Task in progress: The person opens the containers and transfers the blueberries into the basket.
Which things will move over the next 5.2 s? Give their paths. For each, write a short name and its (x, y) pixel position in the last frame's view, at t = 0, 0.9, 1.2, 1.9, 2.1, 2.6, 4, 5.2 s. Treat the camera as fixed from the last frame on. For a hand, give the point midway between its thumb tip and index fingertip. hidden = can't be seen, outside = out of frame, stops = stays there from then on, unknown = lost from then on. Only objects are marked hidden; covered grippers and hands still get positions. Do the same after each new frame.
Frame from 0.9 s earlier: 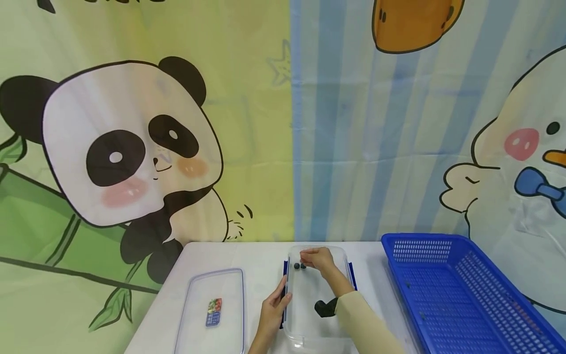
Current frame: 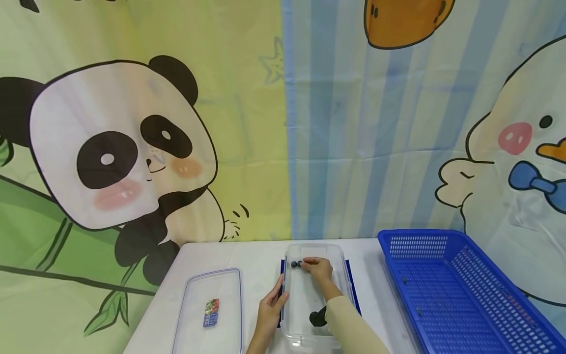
blueberry: (300, 264) (301, 263) (302, 262) (296, 259) (302, 248) (363, 230) (407, 279) (410, 264)
right hand: (300, 264) (298, 265) (299, 265) (297, 260) (302, 248) (365, 229) (411, 280) (311, 247)

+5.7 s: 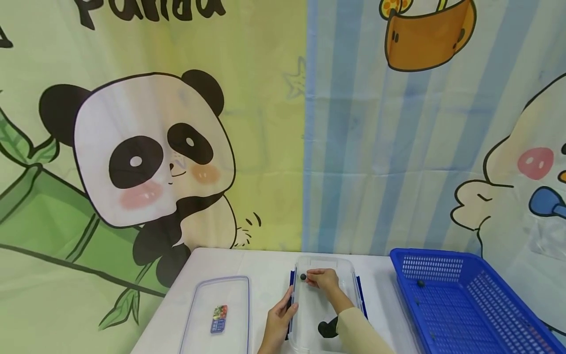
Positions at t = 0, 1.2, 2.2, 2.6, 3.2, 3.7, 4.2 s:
blueberry: (302, 276) (301, 276) (303, 275) (318, 263) (382, 265) (427, 281) (432, 308)
right hand: (306, 275) (301, 279) (301, 277) (316, 264) (382, 265) (430, 282) (433, 313)

